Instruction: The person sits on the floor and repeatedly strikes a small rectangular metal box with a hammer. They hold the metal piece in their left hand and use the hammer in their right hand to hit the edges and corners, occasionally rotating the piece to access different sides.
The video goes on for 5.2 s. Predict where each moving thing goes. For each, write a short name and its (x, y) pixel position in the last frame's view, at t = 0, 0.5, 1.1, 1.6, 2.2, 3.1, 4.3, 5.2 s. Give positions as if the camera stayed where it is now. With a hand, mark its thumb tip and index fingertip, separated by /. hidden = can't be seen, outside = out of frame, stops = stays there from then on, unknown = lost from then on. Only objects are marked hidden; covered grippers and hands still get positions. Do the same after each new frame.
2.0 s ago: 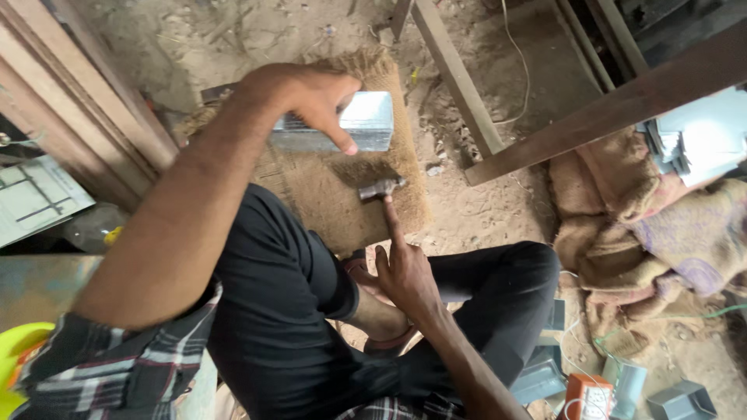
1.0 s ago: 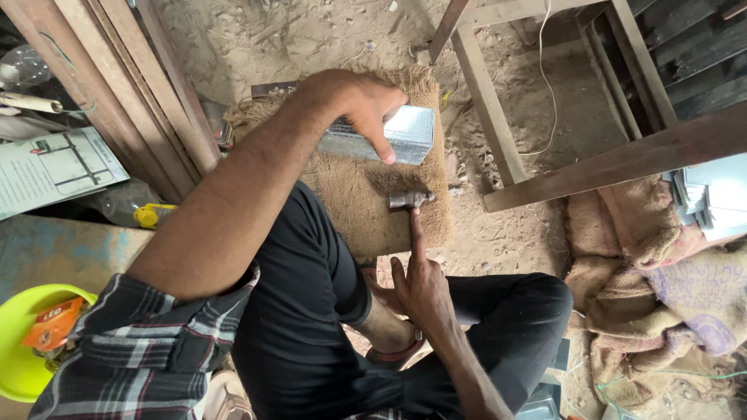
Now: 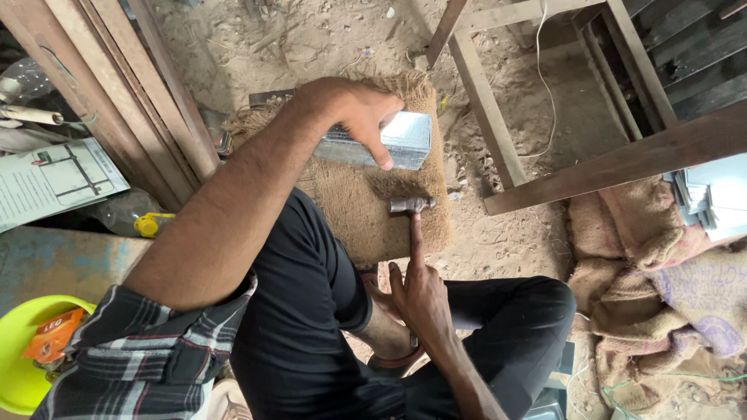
left hand: (384, 171)/(379, 128) (385, 173)/(384, 126) (383, 170)/(383, 124) (385, 170)/(385, 125) (385, 169)/(385, 126) (386, 169)/(388, 124) (384, 169)/(384, 125) (385, 169)/(391, 117)
right hand: (390, 265)/(422, 216) (392, 268)/(423, 217) (391, 265)/(423, 214) (391, 265)/(427, 214) (393, 264)/(426, 216) (390, 263)/(428, 214) (380, 267)/(425, 214) (445, 263)/(490, 235)

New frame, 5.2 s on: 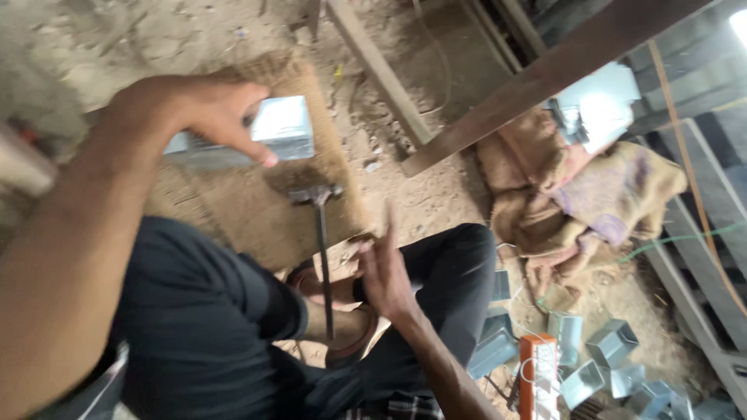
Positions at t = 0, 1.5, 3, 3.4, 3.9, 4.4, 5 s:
rectangular galvanized metal box: (243, 134) (246, 123) (250, 126) (256, 124) stops
left hand: (269, 168)/(261, 111) (256, 151)/(245, 86) (279, 148)/(272, 81) (293, 43)/(288, 25) (264, 32)/(238, 27) (274, 153)/(265, 94) (276, 152)/(251, 108)
right hand: (361, 244)/(397, 203) (387, 222)/(364, 201) (311, 243)/(337, 185) stops

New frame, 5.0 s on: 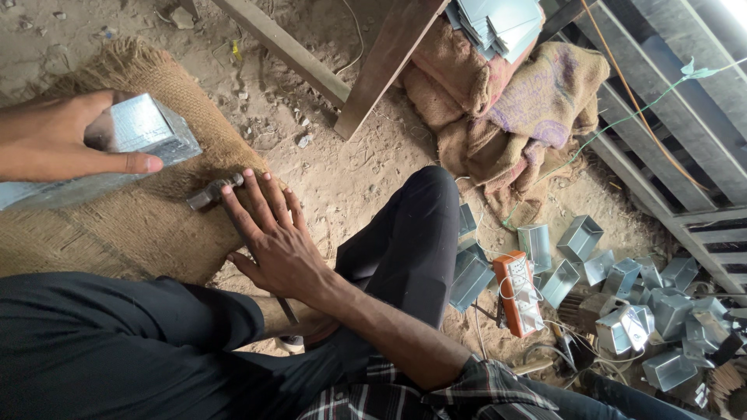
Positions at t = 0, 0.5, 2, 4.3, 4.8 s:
rectangular galvanized metal box: (102, 155) (98, 155) (100, 152) hidden (80, 197)
ball-peen hammer: (240, 229) (240, 229) (240, 229) (235, 214) (255, 221)
right hand: (227, 258)/(227, 189) (227, 257)/(226, 188) (229, 258)/(230, 188) (247, 252)/(248, 208) (288, 254)/(272, 219)

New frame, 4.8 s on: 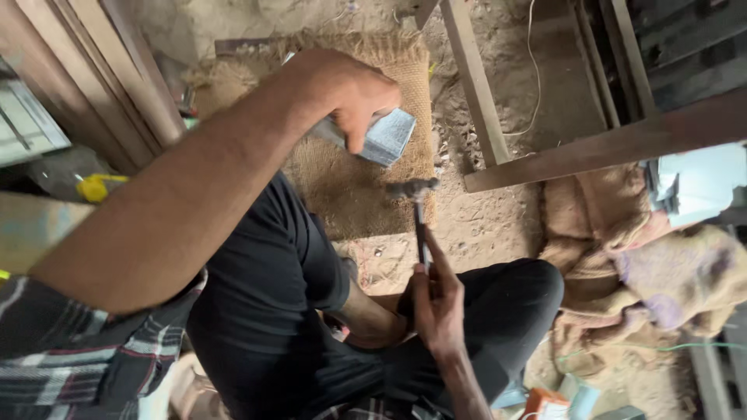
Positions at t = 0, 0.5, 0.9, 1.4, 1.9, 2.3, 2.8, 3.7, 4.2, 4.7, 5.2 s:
rectangular galvanized metal box: (362, 125) (362, 116) (361, 114) (355, 115) (349, 120) (349, 129) (352, 123) (346, 125) (351, 123) (349, 119) (341, 126)
ball-peen hammer: (420, 224) (432, 190) (619, 200) (608, 205) (530, 158) (436, 157) (507, 152) (435, 169) (515, 142) (556, 146) (594, 180)
left hand: (345, 153)/(374, 119) (336, 150)/(365, 112) (333, 148)/(363, 112) (329, 146)/(357, 111) (328, 155)/(360, 114) (330, 155)/(363, 113) (329, 157)/(360, 115) (331, 157)/(362, 111) (331, 158)/(361, 111) (331, 159)/(361, 112) (341, 168)/(371, 113)
right hand: (418, 267)/(427, 230) (448, 243)/(445, 208) (499, 249)/(505, 222) (506, 252)/(521, 234) (510, 223)/(536, 189) (456, 198)/(458, 169) (485, 204)/(499, 171) (478, 209)/(465, 175) (497, 201)/(496, 176) (516, 206)/(539, 170) (542, 246)/(590, 215)

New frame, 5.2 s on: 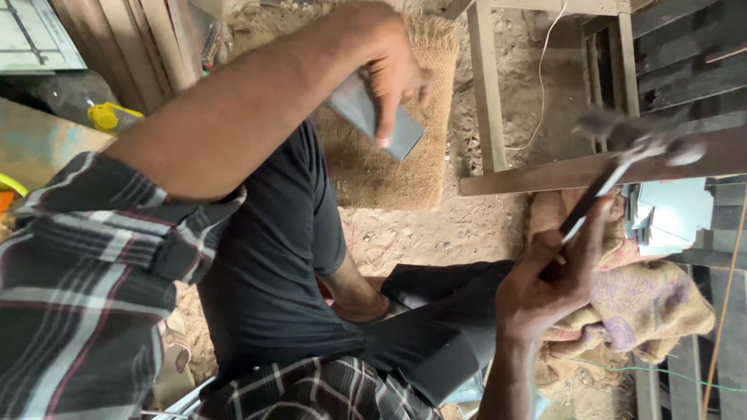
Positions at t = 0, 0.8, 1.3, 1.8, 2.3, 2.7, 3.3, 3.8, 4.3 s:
rectangular galvanized metal box: (371, 111) (448, 34) (441, 29) (446, 26) (440, 27) (441, 27) (444, 30) (434, 27) (440, 24)
ball-peen hammer: (609, 177) (550, 192) (521, 119) (724, 152) (695, 141) (736, 178) (591, 124) (510, 109) (578, 112)
left hand: (369, 149)/(399, 103) (438, 89)/outside (432, 98)/outside (437, 97)/outside (435, 90)/outside (435, 91)/outside (436, 91)/outside stops
right hand: (556, 235)/(604, 209) (531, 245)/(558, 202) (508, 190)/(526, 142) (586, 204)/(620, 179) (573, 199)/(600, 177) (605, 187)/(654, 174) (526, 175)/(552, 133) (503, 175)/(500, 153) (528, 166)/(553, 126)

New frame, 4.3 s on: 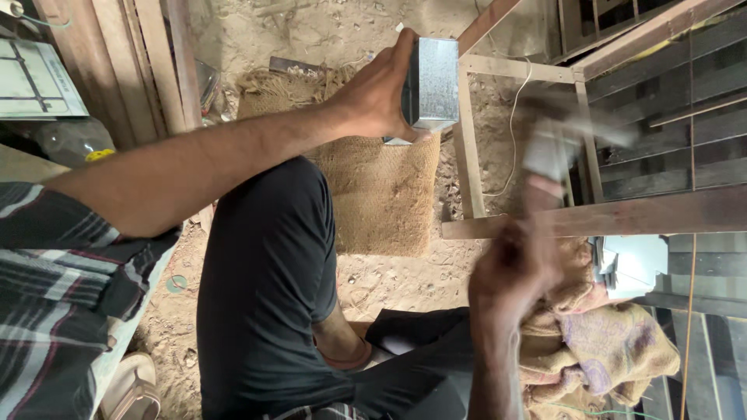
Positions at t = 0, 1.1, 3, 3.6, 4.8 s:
rectangular galvanized metal box: (428, 90) (431, 95) (370, 119) (369, 113) (366, 111)
ball-peen hammer: (546, 169) (491, 205) (589, 257) (614, 264) (444, 236)
left hand: (421, 146)/(412, 36) (420, 150)/(414, 32) (377, 149)/(380, 126) (374, 146)/(379, 121) (380, 153)/(403, 111)
right hand: (507, 213)/(526, 180) (483, 250)/(500, 212) (516, 229)/(502, 228) (574, 266)/(575, 252) (435, 278)/(443, 273)

